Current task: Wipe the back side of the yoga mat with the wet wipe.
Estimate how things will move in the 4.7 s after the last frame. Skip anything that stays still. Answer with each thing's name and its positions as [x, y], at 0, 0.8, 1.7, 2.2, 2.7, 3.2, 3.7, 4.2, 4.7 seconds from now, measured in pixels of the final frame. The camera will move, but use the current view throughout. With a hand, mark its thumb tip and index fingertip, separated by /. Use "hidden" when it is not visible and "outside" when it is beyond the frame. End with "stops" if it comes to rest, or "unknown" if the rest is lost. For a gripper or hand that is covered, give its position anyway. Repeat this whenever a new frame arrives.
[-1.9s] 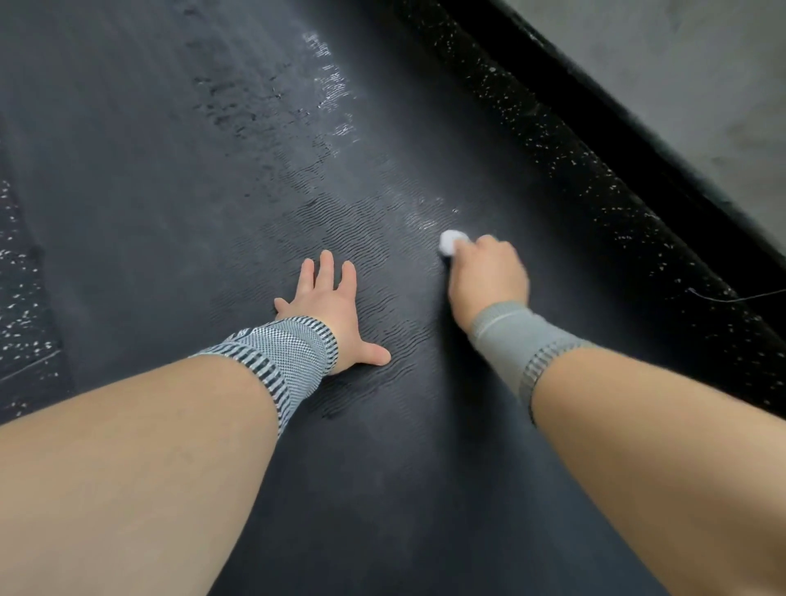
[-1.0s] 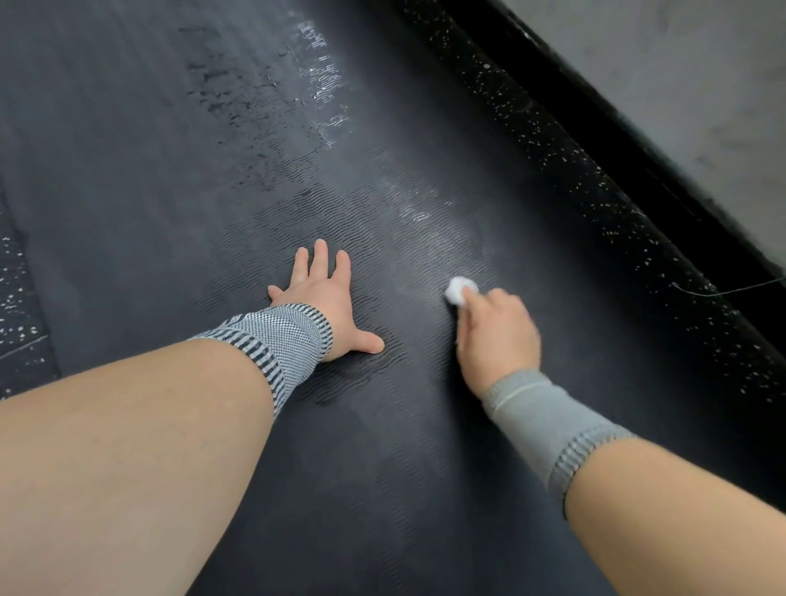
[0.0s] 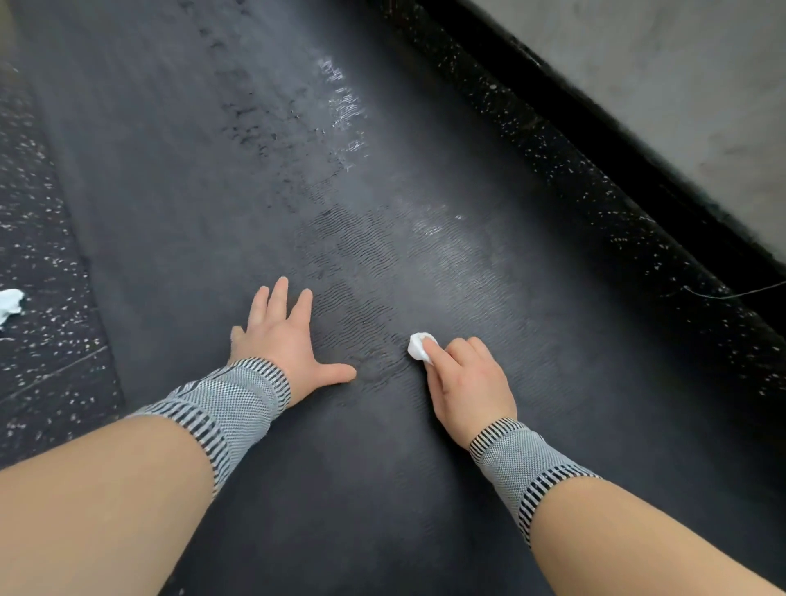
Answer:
crumpled white wet wipe: [420, 345] [440, 325] [428, 281] [441, 250] [413, 267] [495, 339] [468, 390] [328, 376] [317, 374]
left hand: [355, 374]/[303, 287] [327, 432]/[289, 316] [328, 430]/[290, 317] [325, 431]/[289, 317] [326, 433]/[289, 318] [325, 431]/[287, 318] [327, 433]/[287, 317] [326, 432]/[288, 315] [330, 420]/[290, 321]
right hand: [431, 368]/[433, 350] [442, 341]/[442, 331] [435, 290]/[429, 284] [448, 262]/[440, 262] [427, 284]/[417, 273] [492, 356]/[489, 342] [458, 408]/[457, 394] [340, 393]/[328, 377] [345, 371]/[341, 363]

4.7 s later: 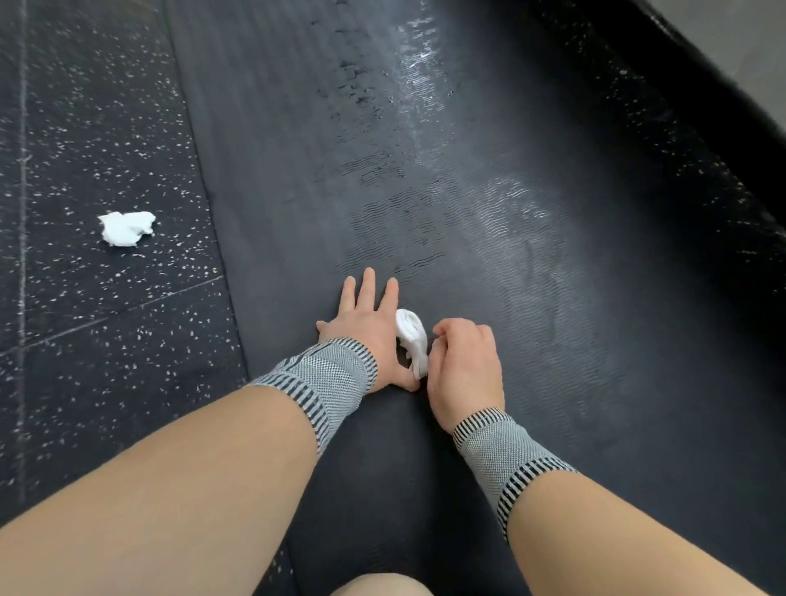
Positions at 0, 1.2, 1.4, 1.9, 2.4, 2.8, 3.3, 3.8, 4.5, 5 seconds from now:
crumpled white wet wipe: [411, 334] [309, 300] [322, 295] [310, 369] [374, 362] [385, 380] [324, 329] [260, 300] [248, 275] [264, 271]
left hand: [420, 380]/[390, 280] [307, 313]/[312, 305] [317, 318]/[319, 300] [306, 389]/[307, 374] [379, 376]/[372, 355] [391, 392]/[390, 383] [321, 333]/[325, 336] [256, 306]/[255, 291] [245, 282]/[249, 284] [258, 279]/[266, 282]
right hand: [443, 336]/[437, 328] [436, 346]/[442, 317] [438, 345]/[441, 317] [437, 345]/[440, 317] [438, 346]/[441, 318] [459, 344]/[445, 311] [460, 301]/[450, 293] [427, 296]/[429, 266] stops

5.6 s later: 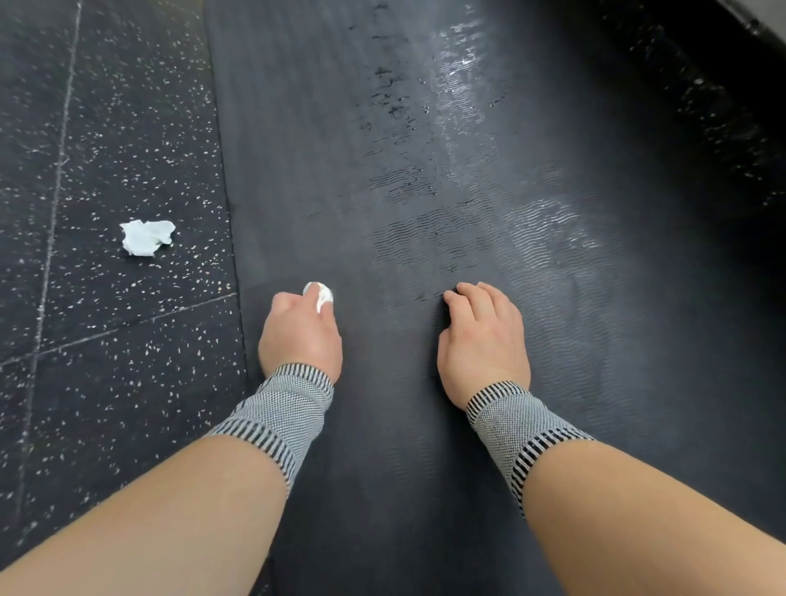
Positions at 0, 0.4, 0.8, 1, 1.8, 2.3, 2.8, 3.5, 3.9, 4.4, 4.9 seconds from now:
crumpled white wet wipe: [319, 295] [426, 281] [368, 287] [461, 249] [416, 268] [468, 253] [405, 264] [451, 264] [537, 236] [552, 242] [565, 234]
left hand: [316, 298]/[322, 302] [427, 283]/[424, 289] [368, 290]/[365, 296] [468, 253]/[458, 255] [415, 286]/[410, 271] [466, 274]/[461, 249] [407, 278]/[400, 260] [450, 275]/[436, 256] [545, 244]/[528, 233] [511, 288]/[477, 265] [507, 290]/[480, 262]
right hand: [451, 330]/[455, 297] [465, 306]/[464, 277] [494, 320]/[488, 299] [539, 294]/[538, 270] [541, 292]/[557, 262] [543, 289]/[557, 264] [535, 295]/[551, 262] [553, 303]/[550, 267] [586, 290]/[580, 264] [589, 283]/[581, 246] [575, 237]/[563, 242]

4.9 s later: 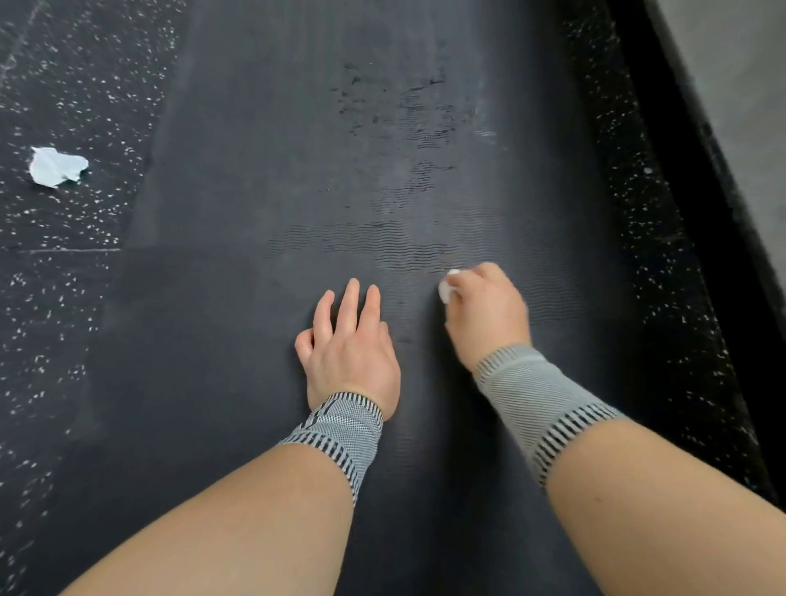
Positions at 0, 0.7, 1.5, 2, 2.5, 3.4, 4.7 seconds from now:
crumpled white wet wipe: [448, 286] [460, 304] [547, 265] [600, 302] [587, 278] [448, 406] [542, 246]
right hand: [458, 291]/[449, 293] [467, 330]/[457, 322] [555, 274]/[553, 265] [606, 316]/[601, 293] [584, 300]/[586, 274] [467, 429]/[460, 419] [544, 264]/[531, 262]

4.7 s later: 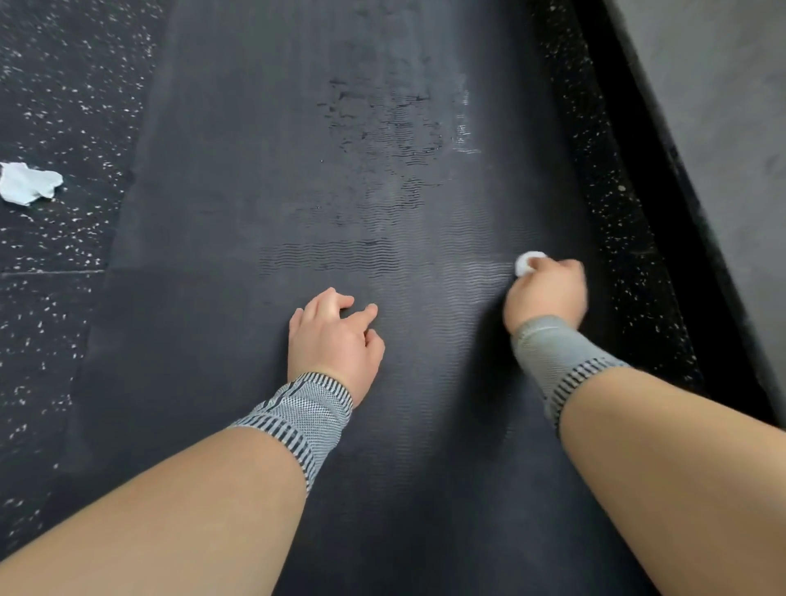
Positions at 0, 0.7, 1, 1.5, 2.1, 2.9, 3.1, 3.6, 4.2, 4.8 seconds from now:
crumpled white wet wipe: [529, 263] [430, 244] [364, 251] [250, 251] [151, 251] [266, 219] [135, 217] [179, 205] [189, 203] [259, 193]
left hand: [365, 329]/[371, 308] [353, 308]/[342, 266] [349, 258]/[339, 226] [237, 270]/[247, 264] [154, 266]/[159, 253] [265, 220]/[266, 228] [145, 220]/[147, 219] [201, 210]/[195, 222] [198, 214]/[193, 226] [244, 226]/[260, 203]
right hand: [531, 279]/[519, 276] [434, 262]/[428, 257] [411, 254]/[403, 247] [383, 284]/[388, 264] [368, 286]/[384, 257] stops

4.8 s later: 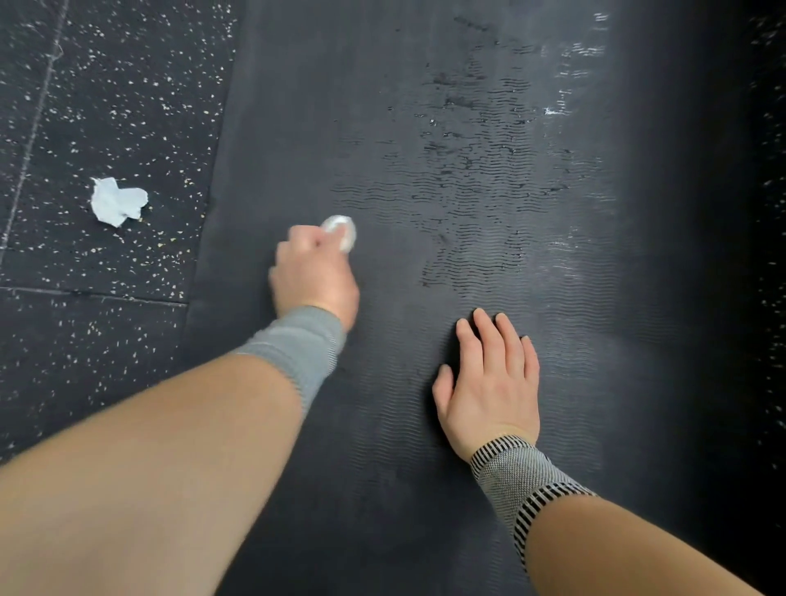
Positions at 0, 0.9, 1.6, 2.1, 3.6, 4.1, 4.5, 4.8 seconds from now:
crumpled white wet wipe: [340, 232] [408, 271] [467, 278] [602, 256] [637, 274] [552, 233] [553, 211] [660, 214]
left hand: [322, 269]/[340, 240] [415, 282]/[406, 271] [423, 287]/[421, 253] [420, 292]/[426, 251] [478, 320]/[436, 237] stops
right hand: [449, 363]/[471, 325] [450, 364]/[469, 324] [486, 295]/[479, 275] [607, 266]/[596, 260] [654, 288]/[645, 269] [571, 257]/[557, 253] [561, 241]/[552, 229] [669, 233]/[653, 224]

